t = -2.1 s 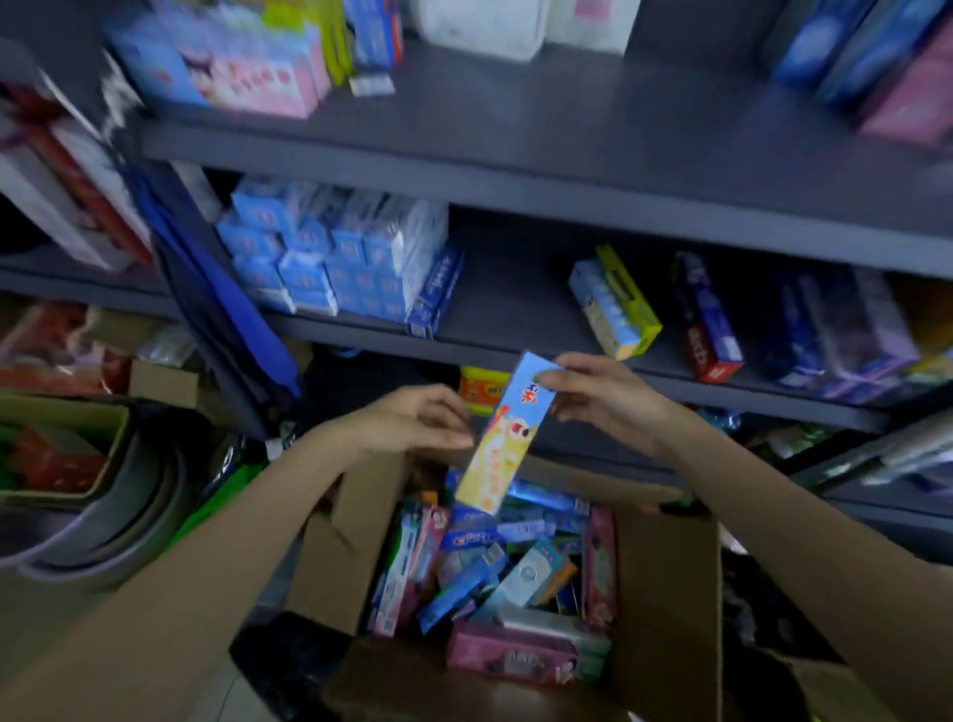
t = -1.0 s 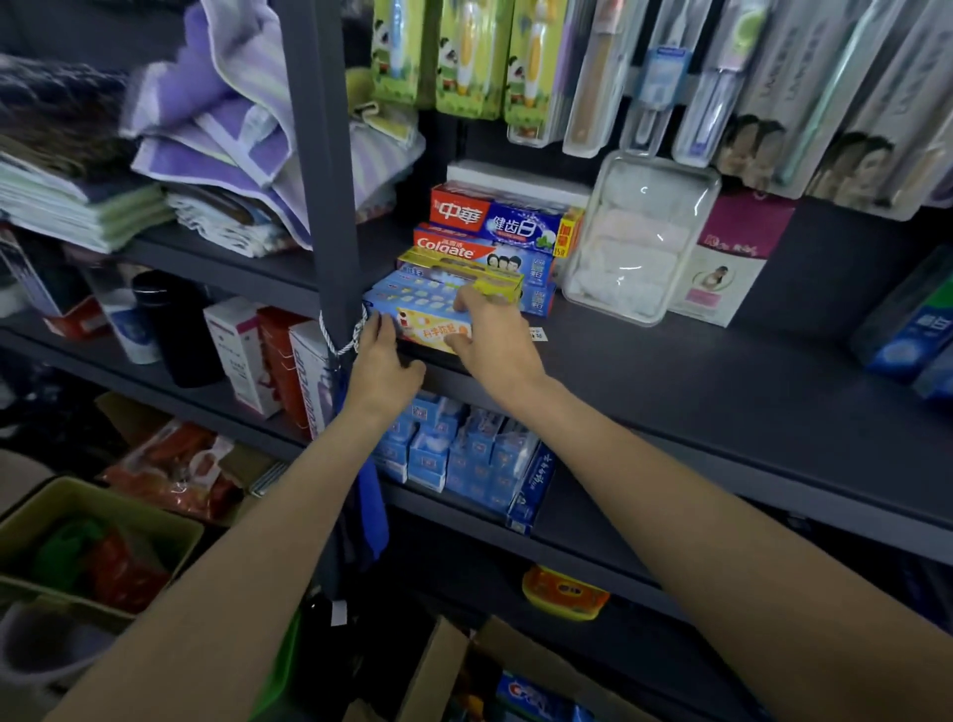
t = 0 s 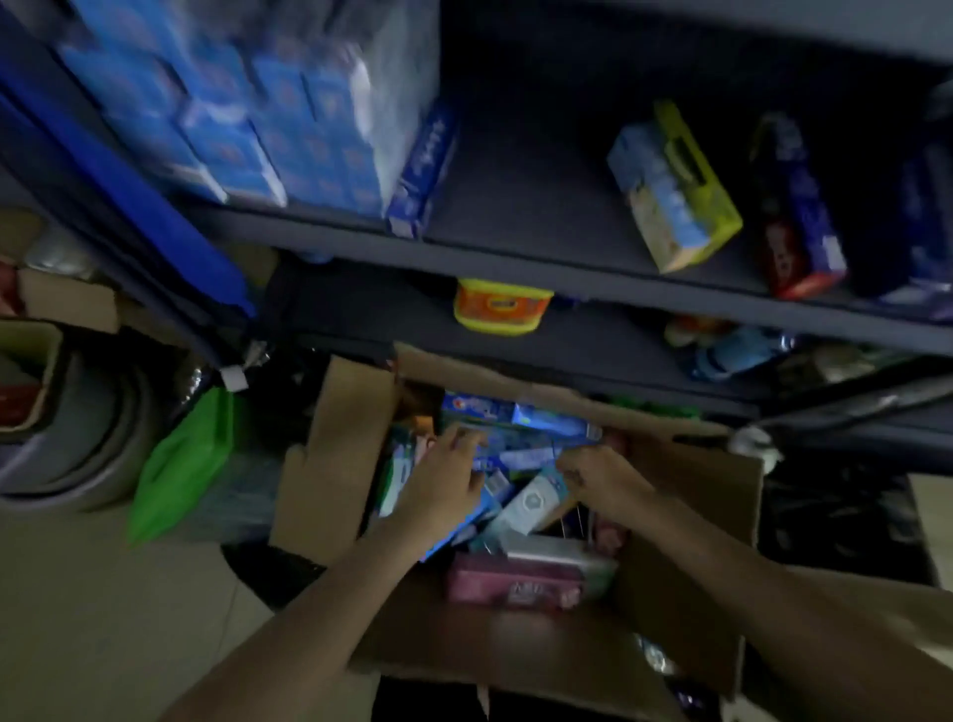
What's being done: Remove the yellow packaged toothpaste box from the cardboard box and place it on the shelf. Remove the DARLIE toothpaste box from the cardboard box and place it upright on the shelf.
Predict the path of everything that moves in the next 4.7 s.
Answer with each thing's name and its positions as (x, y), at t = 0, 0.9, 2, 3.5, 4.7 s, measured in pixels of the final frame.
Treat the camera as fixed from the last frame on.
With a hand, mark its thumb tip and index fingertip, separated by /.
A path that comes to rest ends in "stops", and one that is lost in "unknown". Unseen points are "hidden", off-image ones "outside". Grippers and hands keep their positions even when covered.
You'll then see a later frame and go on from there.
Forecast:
green and blue DARLIE toothpaste box: (468, 517) (510, 517) outside outside hidden
left hand: (474, 464)/(485, 433) (500, 525)/(508, 488) unknown
right hand: (570, 474)/(560, 478) (537, 489)/(522, 470) outside outside (593, 521)/(576, 504)

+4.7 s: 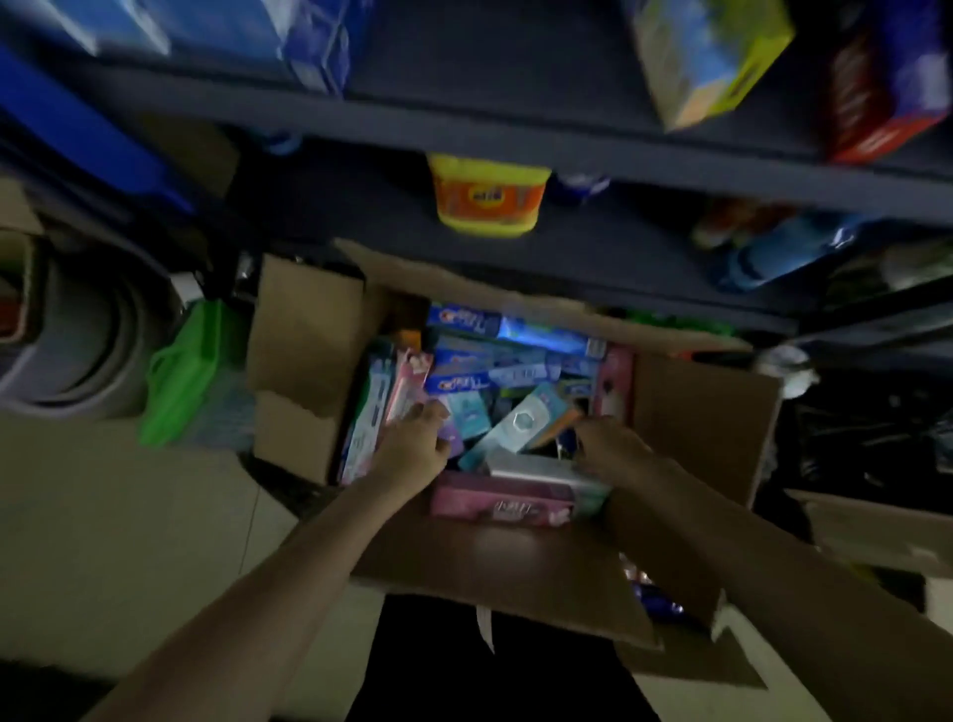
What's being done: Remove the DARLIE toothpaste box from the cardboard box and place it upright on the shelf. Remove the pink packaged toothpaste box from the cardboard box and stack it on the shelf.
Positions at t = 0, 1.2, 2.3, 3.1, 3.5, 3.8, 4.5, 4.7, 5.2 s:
pink toothpaste box: (614, 384) (614, 384) (614, 384) (614, 384) (612, 388) (603, 390) (906, 11) hidden hidden

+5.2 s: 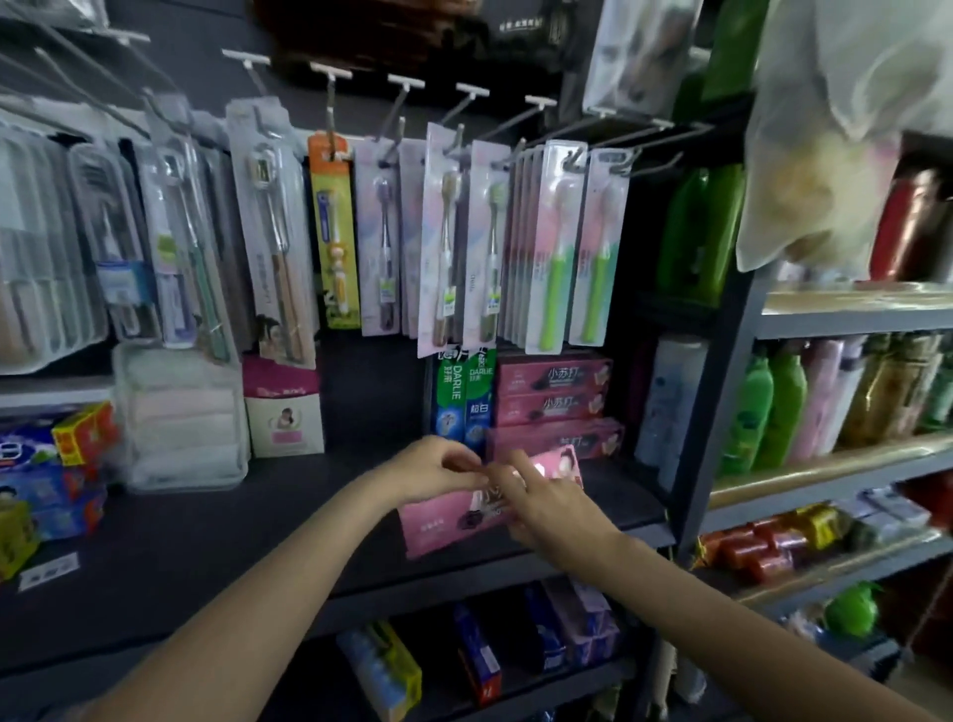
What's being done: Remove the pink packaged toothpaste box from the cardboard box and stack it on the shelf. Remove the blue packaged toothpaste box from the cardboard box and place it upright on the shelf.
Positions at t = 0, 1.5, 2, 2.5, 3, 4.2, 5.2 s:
pink toothpaste box: (485, 503) hidden hidden hidden (557, 409) stops
light blue toothpaste box with hexagon logo: outside outside outside outside outside (128, 426) hidden
left hand: (489, 478)/(486, 469) outside outside outside outside (92, 514)/(99, 486) outside
right hand: (535, 547)/(501, 478) outside outside outside outside (137, 450)/(157, 437) outside

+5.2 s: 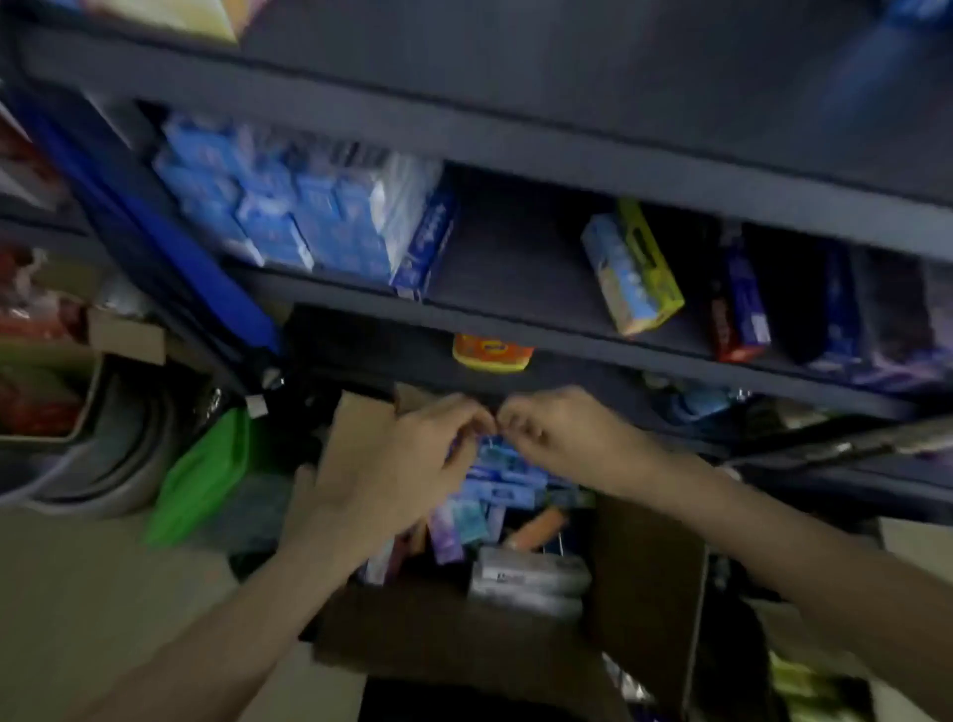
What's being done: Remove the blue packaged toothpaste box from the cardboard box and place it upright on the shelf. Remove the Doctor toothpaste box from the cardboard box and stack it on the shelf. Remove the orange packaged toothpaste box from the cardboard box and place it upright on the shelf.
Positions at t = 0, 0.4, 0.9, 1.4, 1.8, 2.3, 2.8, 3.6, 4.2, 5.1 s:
white Doctor toothpaste box: (532, 570) (511, 567) (489, 583) (539, 572) outside outside hidden hidden hidden hidden
orange toothpaste box with hexagon logo: (536, 530) (536, 530) (536, 530) (536, 530) hidden hidden hidden (525, 540) (510, 496) outside
left hand: (470, 428)/(487, 432) (430, 544)/(436, 540) (442, 561)/(444, 534) (478, 455)/(486, 440) (724, 195)/(755, 171) outside (788, 296)/(833, 293) (444, 549)/(451, 546) (440, 517)/(454, 475) (430, 40)/outside
right hand: (508, 429)/(506, 435) (505, 570)/(495, 535) (460, 568)/(467, 554) (506, 437)/(497, 441) (850, 277)/(795, 266) outside outside (535, 535)/(525, 520) (539, 497)/(536, 484) unknown

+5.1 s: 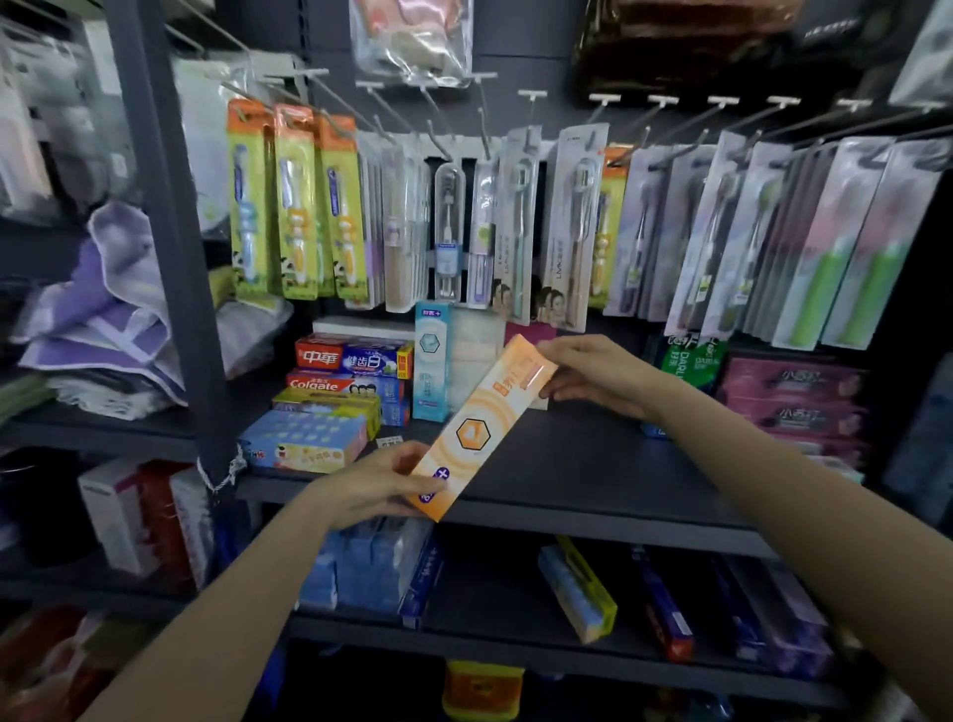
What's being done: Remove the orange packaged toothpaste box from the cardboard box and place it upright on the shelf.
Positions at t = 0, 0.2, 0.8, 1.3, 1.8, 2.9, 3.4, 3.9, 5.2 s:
light blue toothpaste box with hexagon logo: (430, 362) (430, 362) (430, 362) (430, 362) (430, 362) (430, 362) (433, 335) (430, 352) (430, 360)
orange toothpaste box with hexagon logo: (481, 427) (489, 421) (481, 375) (503, 356) (485, 357) (462, 361) (463, 357) (463, 364) (465, 365)
left hand: (446, 487)/(451, 466) (457, 483)/(462, 460) (438, 442)/(426, 416) (461, 420)/(430, 372) (441, 423)/(428, 392) (459, 407)/(450, 382) (434, 357)/(430, 332) (450, 411)/(439, 385) (458, 444)/(448, 401)
right hand: (536, 349)/(525, 370) (542, 335)/(528, 353) (534, 309)/(519, 324) (545, 336)/(541, 294) (477, 327)/(484, 309) (471, 324)/(468, 308) (475, 340)/(478, 295) (467, 386)/(477, 372) (460, 404)/(485, 389)

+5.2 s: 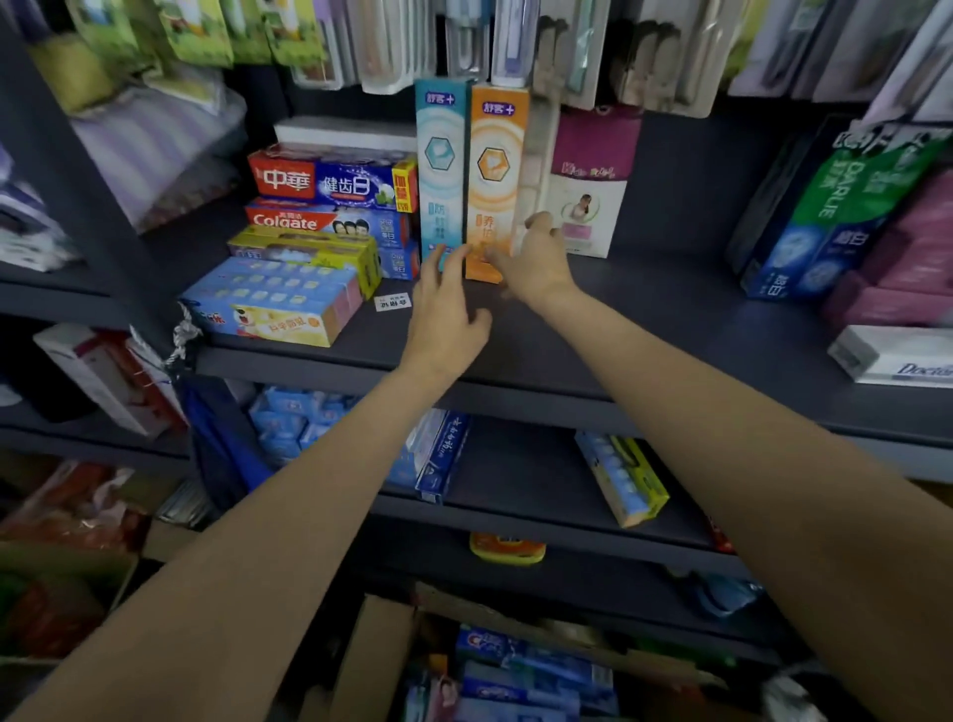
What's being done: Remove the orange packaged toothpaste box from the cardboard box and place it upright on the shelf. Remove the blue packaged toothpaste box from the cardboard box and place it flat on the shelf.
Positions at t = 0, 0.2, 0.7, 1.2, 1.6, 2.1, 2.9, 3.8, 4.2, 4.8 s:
blue Crest toothpaste box: hidden (507, 717) (507, 717) outside (554, 696) (555, 418) (601, 350) (505, 309) (503, 318) (499, 318)
left hand: (480, 309)/(467, 247) (460, 346)/(461, 302) outside/(464, 708) outside/(486, 694) (503, 654)/(513, 596) (497, 429)/(512, 376) (505, 334)/(501, 306) (389, 317)/(398, 276) (395, 338)/(405, 297) (397, 346)/(402, 303)
right hand: (485, 251)/(522, 229) (501, 297)/(510, 273) outside/(531, 707) outside (620, 638)/(597, 589) (701, 287)/(659, 347) (707, 341)/(715, 326) (588, 324)/(592, 309) (583, 334)/(584, 301) (568, 331)/(559, 308)

